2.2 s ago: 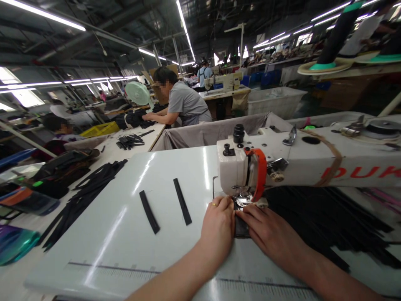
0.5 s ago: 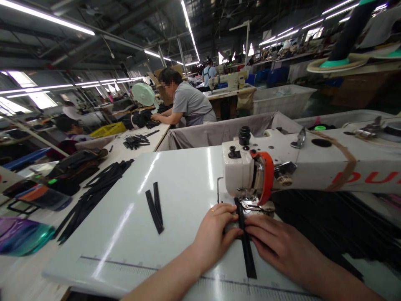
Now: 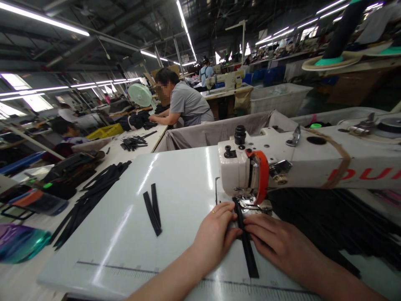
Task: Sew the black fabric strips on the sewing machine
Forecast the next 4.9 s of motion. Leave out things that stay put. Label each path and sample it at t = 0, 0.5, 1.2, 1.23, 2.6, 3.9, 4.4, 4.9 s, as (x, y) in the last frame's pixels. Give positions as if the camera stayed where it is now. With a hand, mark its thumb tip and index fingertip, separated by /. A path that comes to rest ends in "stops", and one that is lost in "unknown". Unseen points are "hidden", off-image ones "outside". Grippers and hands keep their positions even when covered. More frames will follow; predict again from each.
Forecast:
black fabric strip: (245, 237) (244, 223) (240, 207) (240, 207) hidden (180, 204) stops
left hand: (239, 230)/(239, 220) (237, 219)/(241, 211) (238, 219)/(244, 213) (238, 219)/(244, 213) (233, 213)/(241, 205) (235, 214)/(240, 214) (236, 212)/(242, 213) (239, 213)/(243, 214)
right hand: (256, 233)/(245, 231) (257, 233)/(244, 231) (251, 222)/(241, 213) (251, 221)/(241, 211) (264, 218)/(252, 215) (260, 239)/(237, 226) (260, 236)/(237, 222) (259, 235)/(236, 222)

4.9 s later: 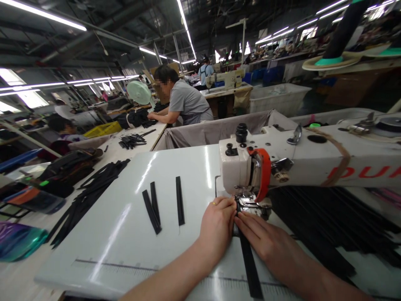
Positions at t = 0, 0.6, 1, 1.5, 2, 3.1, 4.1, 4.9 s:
black fabric strip: (246, 249) (248, 243) (240, 222) (238, 208) (237, 204) (203, 177) (243, 234) (238, 211)
left hand: (239, 211)/(243, 213) (238, 209)/(241, 214) (237, 208)/(243, 213) (237, 209)/(244, 214) (239, 209)/(243, 212) (207, 185)/(210, 184) (239, 216)/(243, 216) (236, 208)/(241, 215)
right hand: (258, 233)/(236, 220) (259, 227)/(236, 215) (257, 234)/(243, 234) (256, 223)/(241, 220) (257, 219)/(240, 211) (256, 228)/(240, 219) (253, 233)/(240, 227) (253, 230)/(243, 229)

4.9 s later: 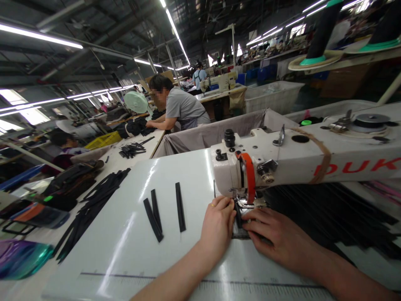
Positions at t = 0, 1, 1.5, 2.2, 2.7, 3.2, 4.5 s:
black fabric strip: (237, 212) (237, 206) (215, 204) (184, 201) stops
black fabric strip: hidden hidden hidden (270, 242) (246, 260) (244, 241) (239, 220)
left hand: (235, 210)/(240, 216) (236, 212)/(240, 213) (234, 214)/(239, 212) (219, 214)/(220, 204) (230, 215)/(232, 206) (233, 213)/(238, 212) (234, 208)/(240, 215)
right hand: (252, 230)/(242, 230) (248, 220)/(239, 212) (252, 221)/(243, 219) (284, 252)/(270, 237) (260, 239)/(235, 231) (261, 242)/(237, 232) (255, 231)/(243, 235)

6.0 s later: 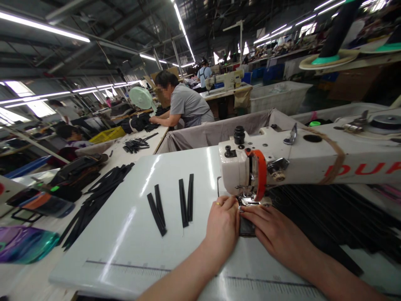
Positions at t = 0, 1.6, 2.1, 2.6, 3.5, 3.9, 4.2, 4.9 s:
black fabric strip: (240, 203) (223, 166) (190, 179) (242, 239) (244, 244) (246, 242) (246, 232) (238, 207)
left hand: (240, 209)/(244, 216) (230, 189)/(230, 186) (202, 177)/(203, 176) (234, 218)/(232, 205) (237, 216)/(245, 210) (240, 214)/(242, 211) (239, 209)/(243, 212) (238, 210)/(245, 212)

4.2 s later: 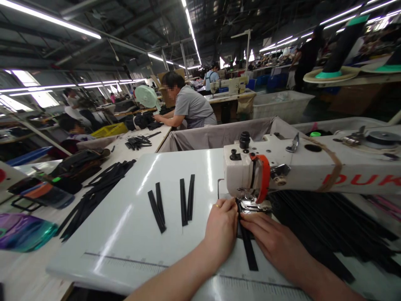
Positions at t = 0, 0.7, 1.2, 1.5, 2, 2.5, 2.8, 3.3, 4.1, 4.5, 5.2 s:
black fabric strip: (245, 232) (239, 208) (238, 205) (239, 205) (215, 188) (193, 182) stops
black fabric strip: hidden hidden hidden hidden hidden (242, 257) (245, 250) (244, 235) (243, 229) (241, 219) (239, 209)
left hand: (238, 211)/(242, 215) (238, 212)/(244, 215) (237, 212)/(243, 213) (237, 215)/(243, 216) (225, 210)/(221, 196) (239, 221)/(243, 220) (205, 193)/(211, 189) (238, 219)/(242, 215) (238, 215)/(242, 213) stops
right hand: (258, 229)/(240, 224) (257, 224)/(240, 218) (256, 222)/(238, 212) (258, 223)/(242, 215) (296, 218)/(293, 220) unknown

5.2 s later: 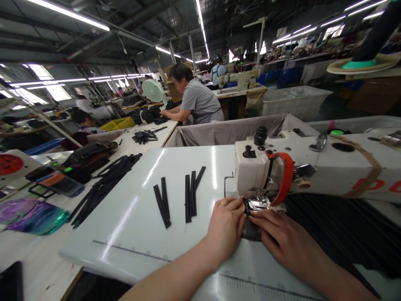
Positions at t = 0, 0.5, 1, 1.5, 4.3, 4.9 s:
black fabric strip: (247, 209) (247, 208) (247, 205) (247, 205) (259, 270) (253, 254)
left hand: (246, 215)/(251, 216) (247, 218)/(252, 218) (246, 216)/(252, 214) (246, 217)/(250, 208) (258, 231)/(251, 229) (245, 216)/(250, 218)
right hand: (264, 227)/(249, 219) (264, 223)/(251, 217) (263, 222)/(249, 212) (262, 223)/(249, 212) (271, 275)/(246, 257) (270, 249)/(245, 234)

